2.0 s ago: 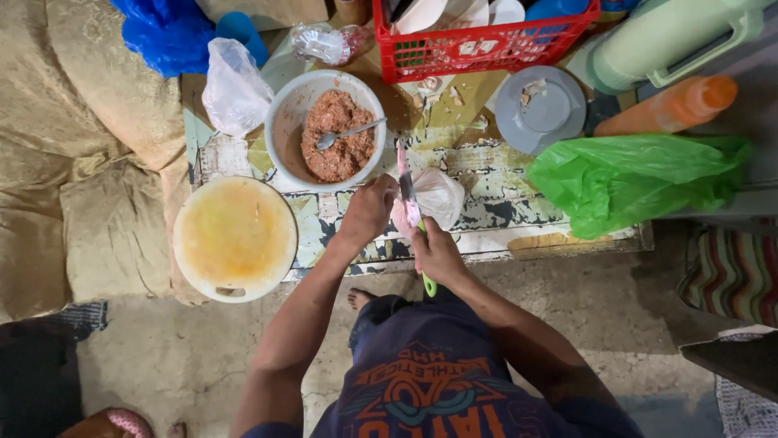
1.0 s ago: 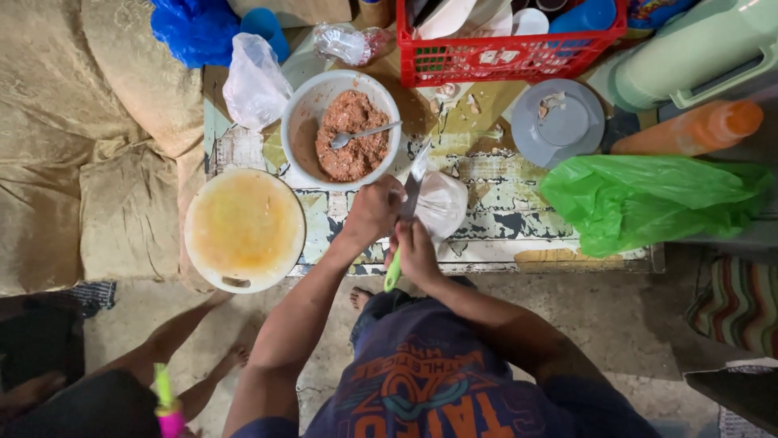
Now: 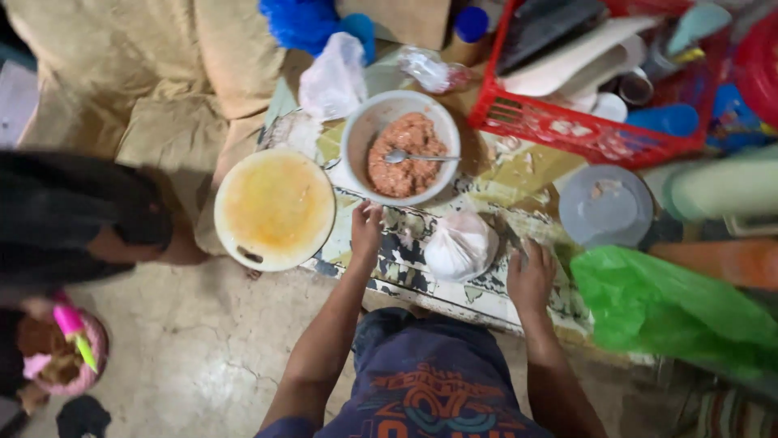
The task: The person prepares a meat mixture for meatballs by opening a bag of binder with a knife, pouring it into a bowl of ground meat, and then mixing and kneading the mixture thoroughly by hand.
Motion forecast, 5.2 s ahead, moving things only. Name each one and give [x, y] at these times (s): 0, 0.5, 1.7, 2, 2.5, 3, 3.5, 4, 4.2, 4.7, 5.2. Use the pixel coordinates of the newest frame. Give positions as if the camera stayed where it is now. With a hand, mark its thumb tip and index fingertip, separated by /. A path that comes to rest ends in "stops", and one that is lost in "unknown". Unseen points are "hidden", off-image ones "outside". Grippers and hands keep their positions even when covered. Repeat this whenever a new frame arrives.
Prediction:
green-handled knife: [512, 240] [521, 293] stops
plastic bag of white powder: [461, 247] [461, 247] [461, 247] [461, 247] [461, 247] [450, 242] [453, 239] [453, 235] [451, 232] [454, 234] [457, 239]
gray bowl of ground meat: [401, 148] [391, 180] [391, 191] stops
left hand: [379, 207]/[368, 202] [394, 236]/[394, 234] [295, 409]/[295, 411] [289, 412]/[283, 417] [332, 322]/[333, 319] [448, 280]/[414, 254] [446, 266]/[424, 258] [451, 256]/[446, 259] [453, 256]/[447, 260] [449, 252]/[440, 253] [448, 248]/[439, 253]
right hand: [519, 251]/[527, 235] [435, 179]/[429, 169] [513, 215]/[512, 214] [514, 291]/[520, 289] [486, 296]/[485, 285] [456, 233]/[451, 220] [467, 214]/[462, 198] [467, 227]/[478, 204] [455, 249]/[458, 238] [464, 247]/[472, 238] [459, 217]/[464, 214]

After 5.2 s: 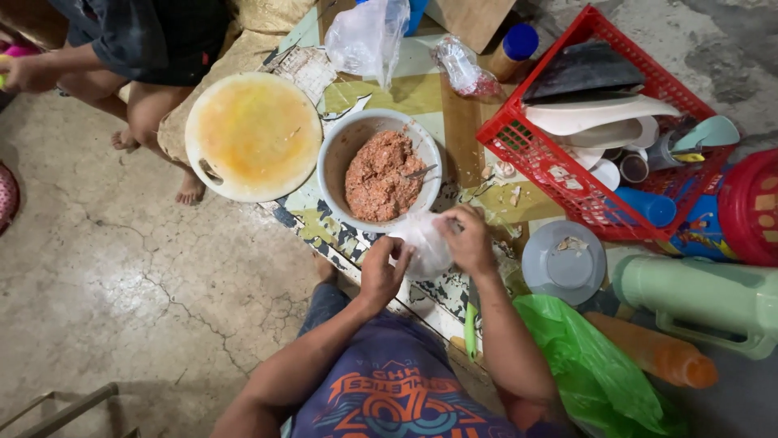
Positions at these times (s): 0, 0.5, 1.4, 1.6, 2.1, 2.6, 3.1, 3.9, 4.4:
plastic bag of white powder: [423, 243] [422, 245] [436, 268] [450, 269] [452, 260] [453, 251] [452, 250] [461, 241] [485, 223]
left hand: [413, 248]/[402, 249] [416, 286]/[382, 237] [404, 305]/[391, 237] [394, 304]/[395, 225] [376, 262]/[395, 219] [387, 223]/[405, 227] [379, 214]/[395, 210] [381, 201]/[406, 211] [381, 182]/[412, 191]
right hand: [435, 223]/[441, 221] [434, 244]/[437, 203] [442, 263]/[439, 259] [451, 254]/[454, 255] [412, 212]/[430, 235] [402, 184]/[411, 197] [410, 179]/[416, 197] [412, 179]/[421, 190] [442, 148]/[448, 157]

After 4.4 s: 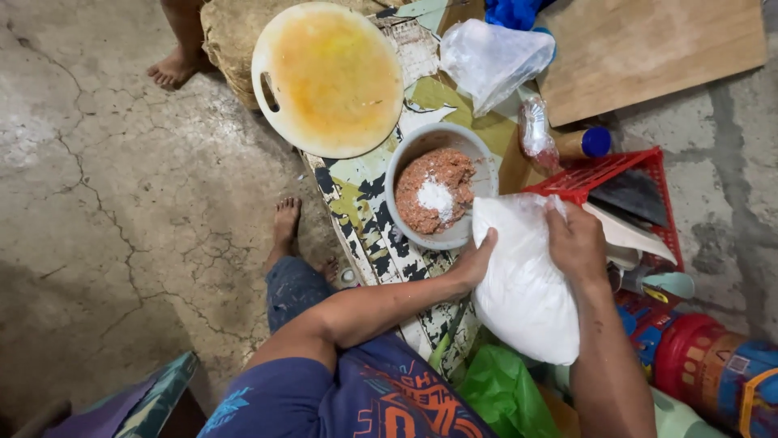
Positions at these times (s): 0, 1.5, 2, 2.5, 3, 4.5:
plastic bag of white powder: [524, 279] [495, 256] [500, 275] [517, 278] [505, 275] [509, 258]
left hand: [511, 219]/[502, 229] [478, 196]/[482, 210] [480, 213]/[484, 228] [511, 217]/[495, 224] [492, 212]/[490, 221] [490, 193]/[488, 207]
right hand: [551, 208]/[544, 216] [510, 193]/[508, 206] [514, 209]/[509, 220] [555, 226]/[549, 238] [525, 222]/[520, 227] [541, 210]/[535, 222]

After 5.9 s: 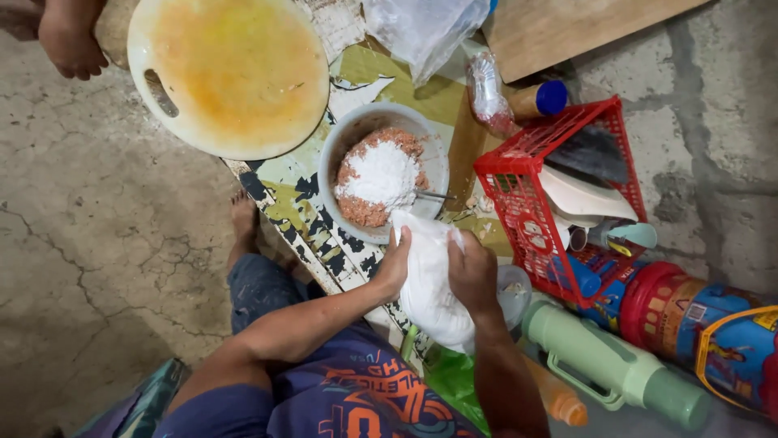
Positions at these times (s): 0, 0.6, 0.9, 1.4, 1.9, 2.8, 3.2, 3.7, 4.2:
plastic bag of white powder: [433, 280] [421, 274] [422, 276] [430, 279] [439, 299] [434, 284] [428, 282] [436, 292] [448, 295]
left hand: [403, 224]/[391, 227] [393, 220]/[393, 218] [397, 217]/[396, 216] [418, 231]/[404, 220] [431, 251]/[429, 247] [433, 224]/[415, 216] [419, 229]/[407, 220] [427, 261]/[428, 238] [422, 261]/[429, 231]
right hand: [452, 239]/[450, 248] [434, 231]/[434, 243] [436, 232]/[438, 248] [473, 273]/[462, 282] [481, 304]/[465, 310] [465, 256]/[459, 264] [461, 269]/[454, 273] [469, 303]/[462, 302] [490, 309]/[480, 304]

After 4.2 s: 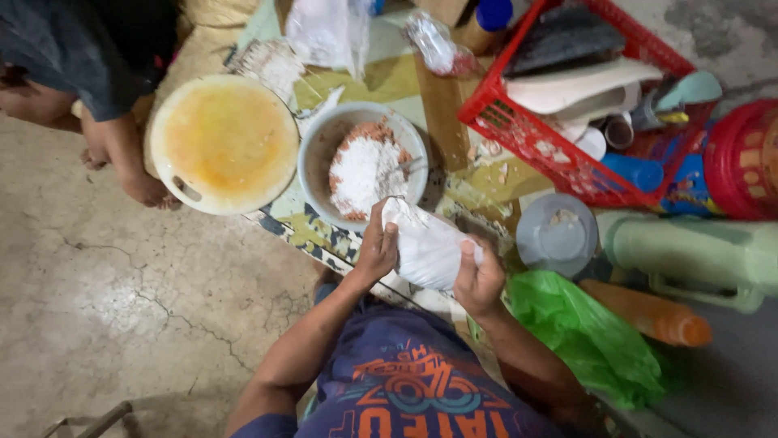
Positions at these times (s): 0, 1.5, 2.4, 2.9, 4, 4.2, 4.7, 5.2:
green-handled knife: [471, 302] [471, 302] [471, 302] [471, 302] [471, 302] [471, 302] [475, 276] [477, 252]
plastic bag of white powder: [428, 246] [477, 238] [507, 229] [465, 88] [454, 43] [456, 41] [452, 47] [449, 51]
left hand: [388, 225]/[395, 197] [461, 226]/[475, 193] [511, 181]/[522, 182] outside/[484, 5] outside outside outside [331, 221]/[343, 220]
right hand: [471, 242]/[463, 242] [532, 226]/[512, 239] [570, 237]/[554, 240] [524, 93]/[513, 95] [496, 22]/[500, 22] [490, 27]/outside [493, 290]/[501, 285] [481, 297]/[500, 278]

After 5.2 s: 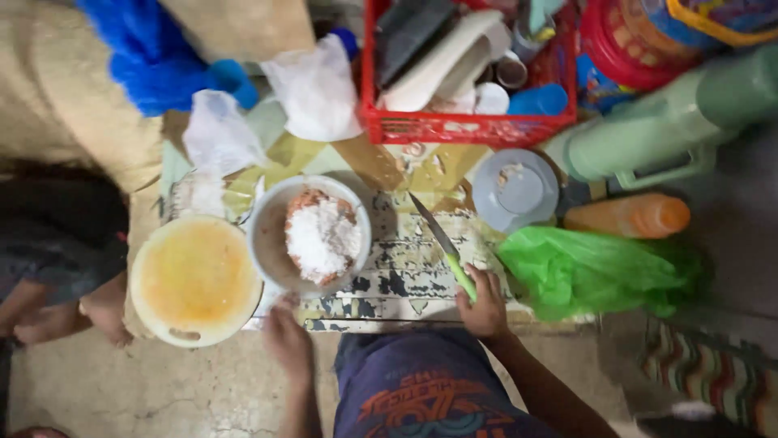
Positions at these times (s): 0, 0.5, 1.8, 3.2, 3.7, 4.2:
green-handled knife: [445, 247] [236, 283] [219, 285] hidden hidden [610, 411]
white square plate: [440, 58] [440, 58] [440, 58] [489, 334] [430, 310] hidden
left hand: [277, 309]/[290, 300] [260, 321]/[258, 315] [190, 340]/[178, 346] unknown
right hand: [461, 289]/[468, 264] [328, 277]/[318, 259] [414, 112]/[413, 132] [482, 364]/[492, 357] [387, 375]/[389, 358] outside

